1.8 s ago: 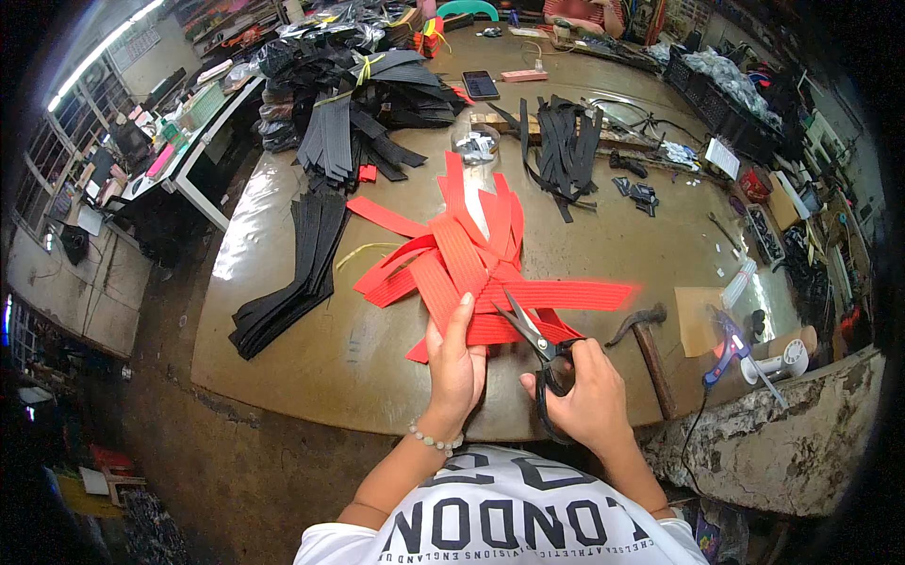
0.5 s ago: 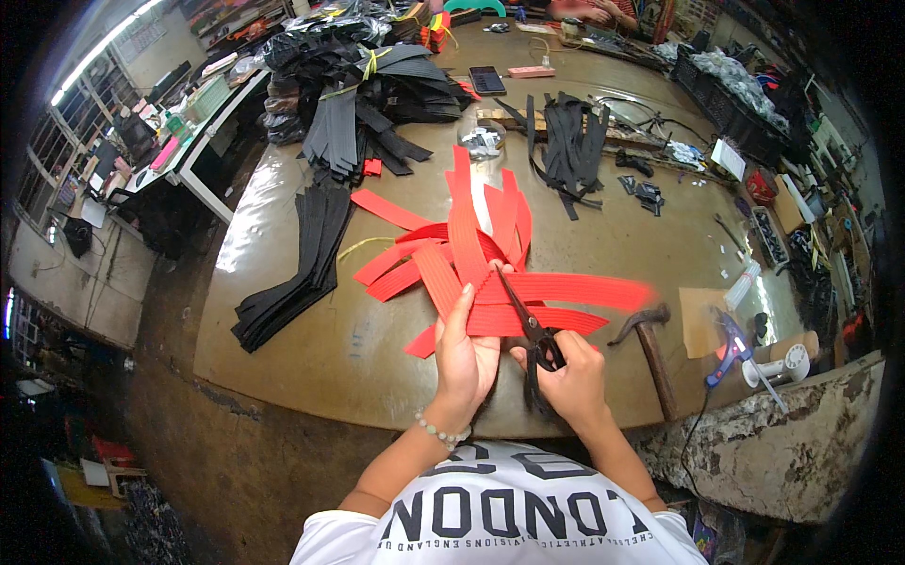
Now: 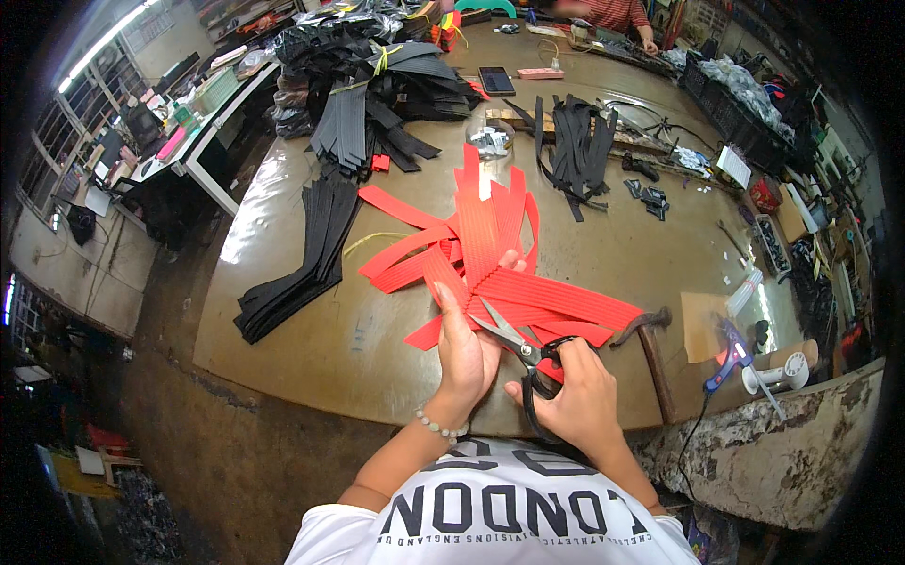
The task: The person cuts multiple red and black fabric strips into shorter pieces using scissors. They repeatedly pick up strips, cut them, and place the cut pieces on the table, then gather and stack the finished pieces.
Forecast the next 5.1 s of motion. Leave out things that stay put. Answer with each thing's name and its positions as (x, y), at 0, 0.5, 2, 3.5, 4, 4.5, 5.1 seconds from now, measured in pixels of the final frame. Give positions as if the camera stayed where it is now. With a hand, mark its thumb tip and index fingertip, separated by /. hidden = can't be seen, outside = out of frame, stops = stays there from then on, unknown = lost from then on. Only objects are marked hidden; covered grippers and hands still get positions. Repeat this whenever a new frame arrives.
black-handled scissors: (527, 353) (519, 340) (559, 357) (530, 348) (513, 339) (495, 365) (527, 348)
left hand: (432, 281)/(485, 250) (463, 284)/(522, 277) (497, 292)/(472, 290) (448, 288)/(474, 262) (486, 297)/(511, 275) (464, 304)/(478, 291) (331, 266)/(294, 251)
right hand: (511, 390)/(557, 358) (500, 375)/(546, 347) (534, 376)/(562, 367) (519, 373)/(554, 352) (508, 364)/(542, 346) (496, 389)/(515, 366) (531, 366)/(552, 348)

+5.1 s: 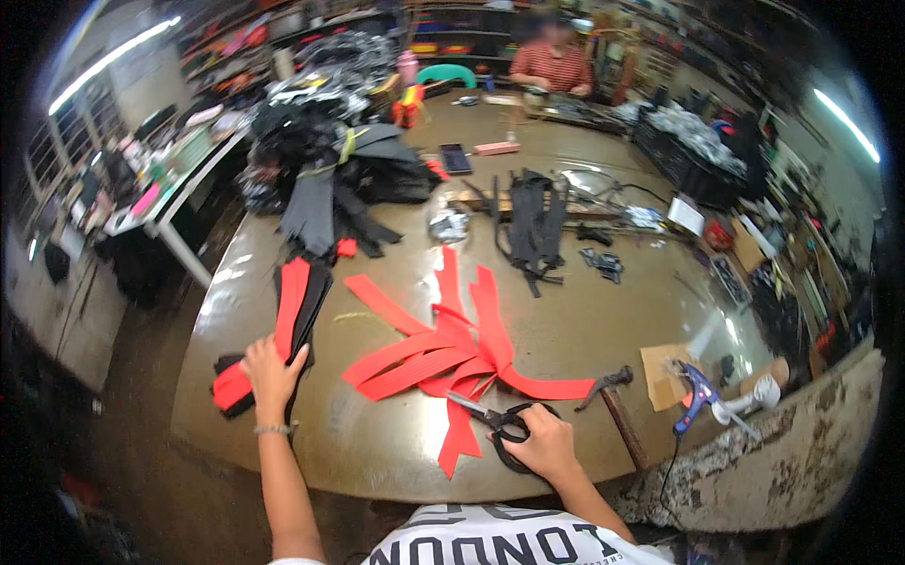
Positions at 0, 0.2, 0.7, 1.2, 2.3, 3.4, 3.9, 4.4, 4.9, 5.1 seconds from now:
black-handled scissors: (495, 420) (538, 426) (557, 411) (573, 396) (444, 424) (452, 402) (460, 418) (442, 424) (452, 447) (449, 441)
bunch of red fabric strips: (455, 356) (455, 356) (467, 340) (469, 323) (403, 377) (411, 372) (402, 378) (412, 376) (395, 388) (386, 380)
yellow tie string: (353, 315) (353, 315) (353, 315) (371, 317) (458, 359) stops
left hand: (303, 349)/(267, 332) (305, 340)/(271, 328) (487, 342)/(471, 369) (465, 264)/(457, 278) (372, 401)/(371, 379) (385, 392)/(391, 371) (369, 393)/(383, 362) (387, 401)/(413, 368) (406, 396)/(403, 397) (272, 368)/(283, 372)
right hand: (500, 436)/(519, 418) (517, 422)/(533, 414) (538, 413)/(542, 411) (561, 403)/(549, 411) (442, 450)/(475, 426) (443, 424)/(480, 406) (448, 440)/(482, 417) (440, 449)/(467, 423) (455, 459)/(467, 443) (457, 455)/(467, 436)

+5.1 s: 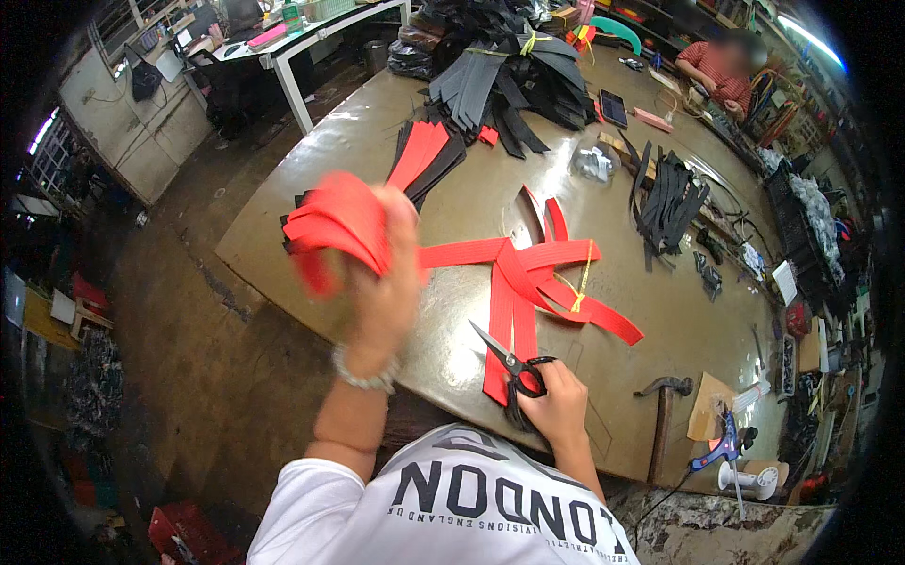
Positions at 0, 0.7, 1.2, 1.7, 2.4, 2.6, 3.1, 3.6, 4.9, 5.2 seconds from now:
black-handled scissors: (513, 366) (558, 365) (551, 354) (541, 358) (558, 340) (566, 348) (544, 368) (531, 356) (533, 366) (534, 364)
bunch of red fabric strips: (520, 271) (528, 275) (522, 272) (526, 293) (529, 280) (529, 277) (525, 284) (519, 286) (552, 235) (552, 235)
yellow tie string: (580, 292) (580, 292) (596, 288) (612, 315) (626, 279) (627, 262) (617, 263) stops
left hand: (400, 206)/(403, 217) (500, 284)/(523, 239) (509, 268)/(507, 263) (506, 283)/(512, 270) (523, 292)/(530, 272) (515, 287)/(528, 260) (493, 277)/(535, 252) (476, 277)/(528, 257) (416, 184)/(365, 168) (546, 237)/(556, 189)
right hand: (513, 383)/(533, 369) (536, 365)/(556, 372) (521, 366)/(558, 355) (516, 379)/(558, 373) (527, 358)/(567, 353) (531, 368)/(580, 355) (520, 397)/(564, 384) (512, 381)/(553, 361) (531, 385)/(553, 374) (529, 384)/(555, 374)

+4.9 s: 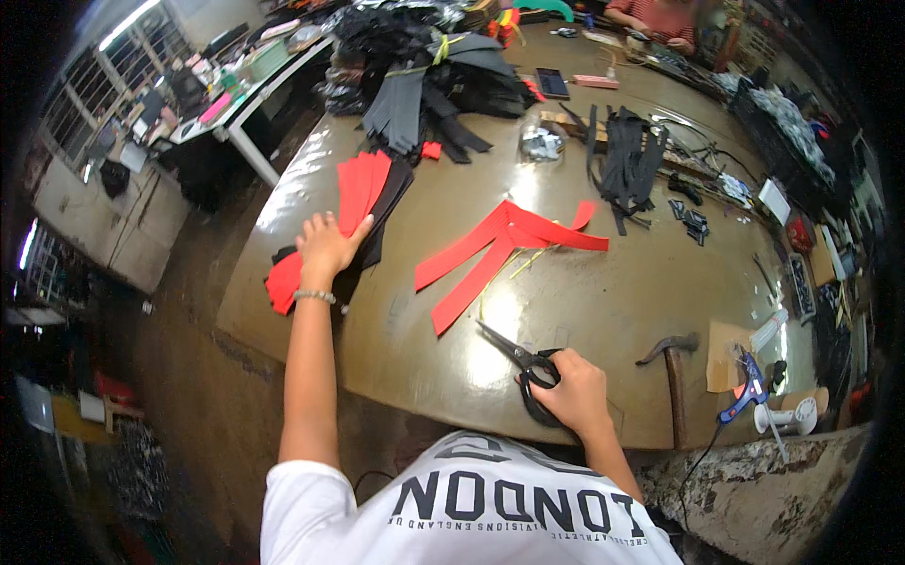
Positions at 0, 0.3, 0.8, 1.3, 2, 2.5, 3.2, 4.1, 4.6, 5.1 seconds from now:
black-handled scissors: (526, 362) (527, 360) (548, 344) (513, 346) (499, 356) (549, 390) (473, 366) (468, 360) (464, 356) (459, 354)
bunch of red fabric strips: (505, 229) (505, 229) (484, 248) (481, 285) (479, 303) (443, 310) (453, 323) (450, 318) (435, 316) (435, 316)
yellow tie string: (526, 258) (526, 258) (483, 209) (465, 224) (454, 254) (431, 270) stops
left hand: (372, 218)/(325, 216) (507, 233)/(504, 183) (458, 228)/(465, 225) (452, 276)/(465, 257) (470, 302)/(472, 286) (422, 312)/(413, 288) (446, 293)/(438, 292) (444, 294)/(436, 294) (437, 298)/(436, 299) (434, 298)/(434, 299)
right hand: (529, 380)/(548, 365) (525, 380)/(550, 364) (531, 371)/(567, 346) (505, 375)/(546, 356) (494, 372)/(528, 359) (558, 381)/(532, 410) (501, 348)/(476, 401) (485, 342)/(469, 391) (477, 341)/(461, 394) (464, 343)/(462, 393)

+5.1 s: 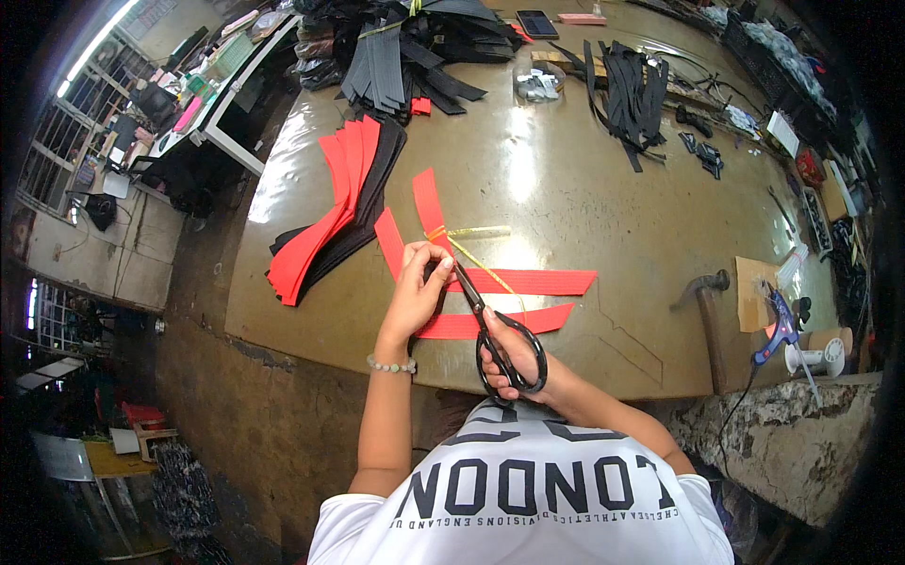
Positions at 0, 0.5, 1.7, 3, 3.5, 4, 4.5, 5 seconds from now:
black-handled scissors: (486, 319) (485, 320) (637, 237) stops
bunch of red fabric strips: (452, 280) (452, 281) (453, 254) (540, 313) (537, 289) (576, 294) (570, 327) (424, 375)
yellow tie string: (443, 233) (443, 233) (465, 189) (560, 237) (564, 260) (602, 283) (630, 287) (715, 217)
left hand: (449, 261)/(448, 261) (446, 258)/(447, 259) (457, 202)/(444, 182) (563, 275)/(556, 262) (553, 274)/(553, 248) (581, 290)/(587, 267) (575, 327)/(589, 314) (358, 401)/(336, 314)
right hand: (489, 306)/(494, 359) (488, 304)/(495, 358) outside (566, 242)/(558, 231) (593, 284)/(589, 250) (588, 300)/(600, 278) (678, 261)/(669, 251) (715, 230)/(717, 222)

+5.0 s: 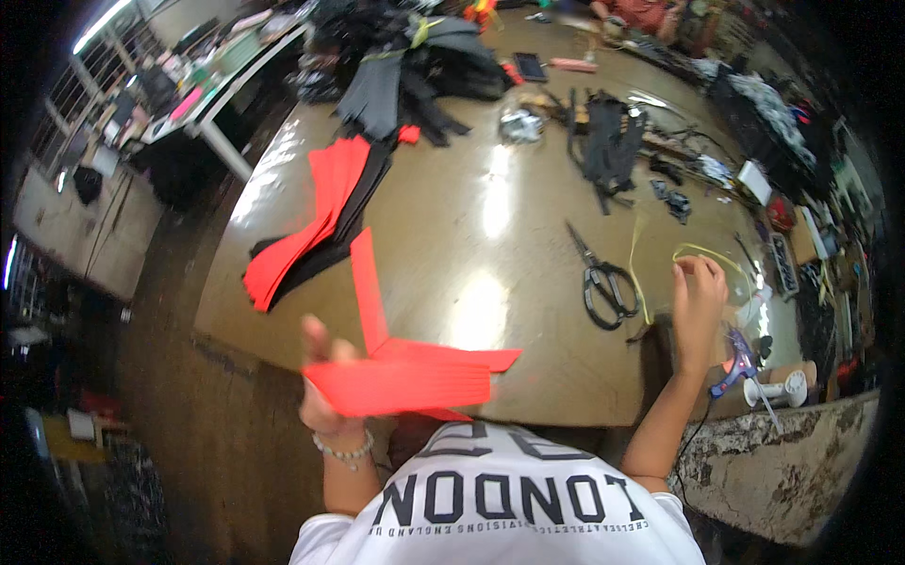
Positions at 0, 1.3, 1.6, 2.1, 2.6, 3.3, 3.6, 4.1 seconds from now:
bunch of red fabric strips: (389, 381) (227, 294) (223, 162) (337, 234) (375, 270) (369, 254) (374, 250) (389, 236)
stack of angled black fabric strips: (344, 237) (344, 237) (344, 237) (373, 244) (394, 264) (374, 271) (381, 267) (392, 262)
yellow tie string: (676, 258) (436, 322) (429, 315) (438, 327) (437, 310) (491, 245) (484, 234) (484, 234)
left hand: (325, 400)/(312, 317) (219, 298)/(193, 270) (277, 191)/(273, 168) (390, 257)/(363, 214) (340, 281)/(374, 205) (383, 281)/(354, 246) (389, 278)/(360, 243) (394, 264)/(356, 240)
right hand: (674, 269)/(677, 262) (422, 354)/(413, 339) (420, 350)/(413, 338) (413, 365)/(406, 353) (436, 337)/(429, 325) (414, 270)/(422, 240) (407, 264)/(410, 233) (408, 256)/(415, 223)

